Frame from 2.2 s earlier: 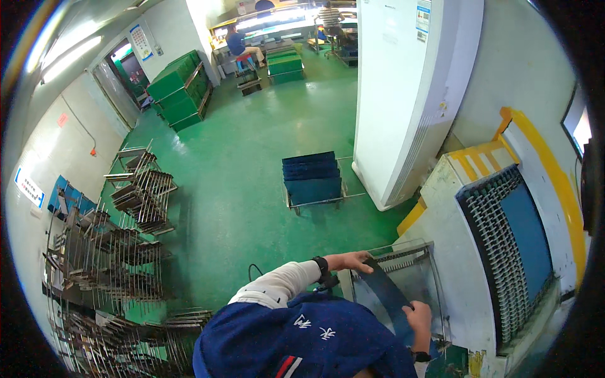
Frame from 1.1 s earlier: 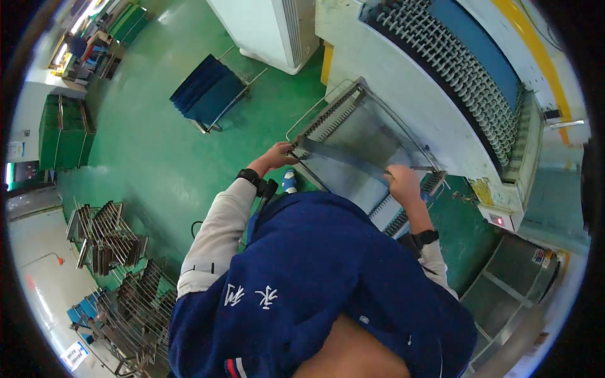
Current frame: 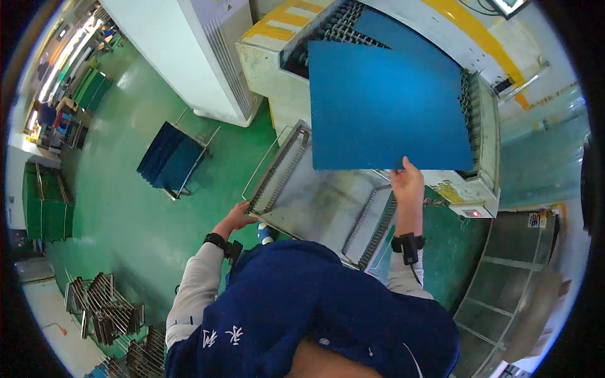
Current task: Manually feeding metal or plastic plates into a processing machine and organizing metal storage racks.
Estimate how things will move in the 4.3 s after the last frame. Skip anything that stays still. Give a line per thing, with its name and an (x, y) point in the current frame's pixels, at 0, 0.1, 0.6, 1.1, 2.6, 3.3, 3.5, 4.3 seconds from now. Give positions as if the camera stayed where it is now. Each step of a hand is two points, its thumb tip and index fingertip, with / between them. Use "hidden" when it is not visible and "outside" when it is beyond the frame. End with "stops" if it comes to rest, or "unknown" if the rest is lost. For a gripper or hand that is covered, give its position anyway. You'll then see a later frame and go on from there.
blue rectangular plate: (388, 109) (392, 104) (399, 98) (402, 96) (364, 66) stops
slotted metal rack: (321, 198) (321, 198) (323, 194) (325, 192) (329, 198) (330, 200) (331, 200) (313, 208)
left hand: (257, 221)/(249, 202) (257, 221)/(250, 202) (255, 222)/(247, 203) (254, 221)/(246, 203) (251, 221)/(246, 205) (252, 189)/(245, 176) (262, 189)/(254, 175) (244, 224)/(238, 219)
right hand: (405, 158)/(408, 155) (401, 155)/(402, 155) (378, 143)/(374, 148) (378, 136)/(373, 140) (362, 192)/(356, 199) (330, 258)/(325, 267) (328, 259)/(326, 267) (329, 270)/(335, 275)

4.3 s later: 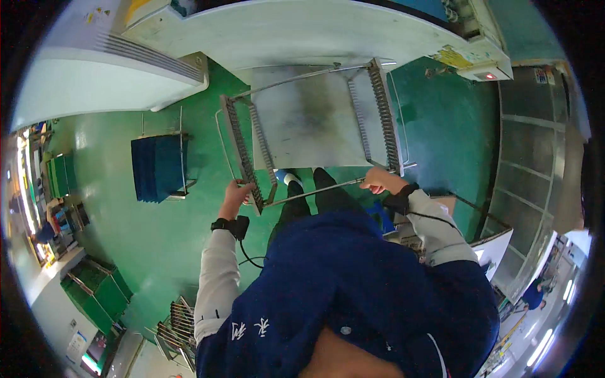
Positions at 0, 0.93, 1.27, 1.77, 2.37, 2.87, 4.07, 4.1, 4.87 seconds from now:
slotted metal rack: (312, 130) (311, 135) (309, 129) (312, 125) (310, 126) (314, 127) (237, 271) (237, 275) (313, 331)
left hand: (252, 184)/(246, 182) (260, 185)/(246, 183) (262, 182)/(248, 181) (261, 173)/(249, 171) (262, 176)/(249, 175) (251, 166)/(247, 169) (273, 302)/(277, 296) (276, 304)/(280, 298) (352, 316)/(353, 312)
right hand: (360, 184)/(369, 185) (343, 65)/(343, 62) (344, 62)/(344, 61) (348, 53)/(348, 52) (350, 52)/(351, 50) (356, 108)/(360, 105) (180, 218)/(189, 209) (180, 226)/(188, 218) (274, 341)/(268, 338)

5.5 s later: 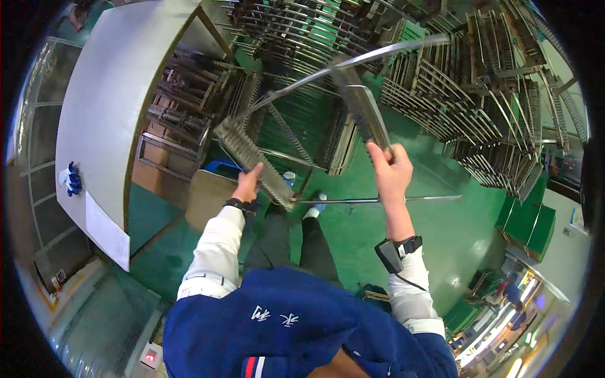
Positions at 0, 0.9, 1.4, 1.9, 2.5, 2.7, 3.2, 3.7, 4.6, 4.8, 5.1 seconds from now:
slotted metal rack: (312, 137) (298, 131) (295, 118) (301, 123) (297, 116) (296, 116) (300, 121) (293, 116) (293, 117) (294, 117) (300, 120)
left hand: (265, 168)/(257, 167) (339, 179)/(337, 175) (287, 134)/(281, 130) (281, 120)/(275, 127) (253, 104)/(248, 117) (247, 108)/(242, 121) (245, 124)/(244, 138) (233, 112)/(230, 125) (237, 106)/(232, 116) (237, 107)/(232, 115) (241, 115)/(236, 123)
right hand: (375, 144)/(391, 164) (283, 141)/(290, 136) (289, 128)/(288, 117) (324, 139)/(326, 147) (333, 133)/(338, 141) (339, 131)/(344, 138) (348, 133)/(355, 142) (348, 128)/(355, 136) (342, 125)/(355, 127) (341, 133)/(347, 139) (358, 142)/(354, 152)

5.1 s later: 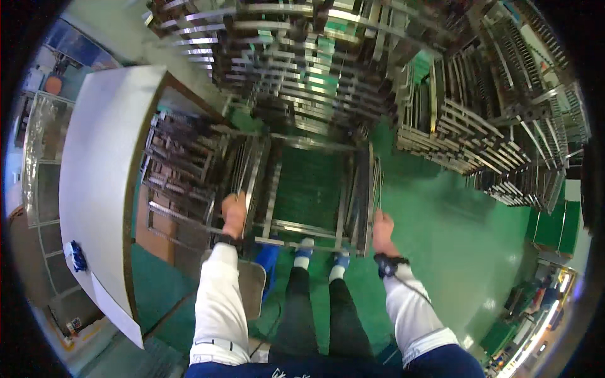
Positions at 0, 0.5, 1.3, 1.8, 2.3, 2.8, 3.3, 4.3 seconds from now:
slotted metal rack: (310, 194) (340, 222) (505, 265) (524, 295) (542, 290) (553, 260) (570, 225) (563, 186)
left hand: (243, 194)/(240, 202) (235, 236)/(234, 255) (420, 276)/(404, 299) (525, 268)/(518, 278) (552, 252)/(548, 254) (558, 220)/(555, 225) (569, 204)/(566, 212) (558, 189)/(556, 196)
right hand: (378, 209)/(374, 220) (425, 252)/(418, 261) (510, 302)/(500, 308) (500, 343)/(495, 344) (504, 351)/(501, 350) (529, 315)/(527, 315) (561, 259)/(558, 261) (564, 204)/(561, 209)

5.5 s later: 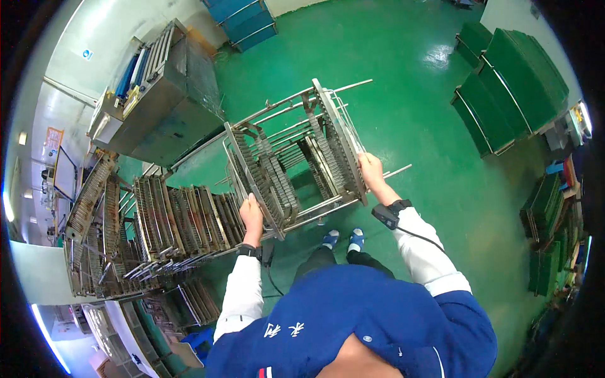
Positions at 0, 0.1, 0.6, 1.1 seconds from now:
left hand: (251, 194)/(257, 207) (251, 193)/(257, 204) (237, 174)/(242, 189) (241, 177)/(246, 193)
right hand: (360, 152)/(359, 163) (360, 158)/(359, 169) (368, 141)/(369, 157) (367, 148)/(368, 164)

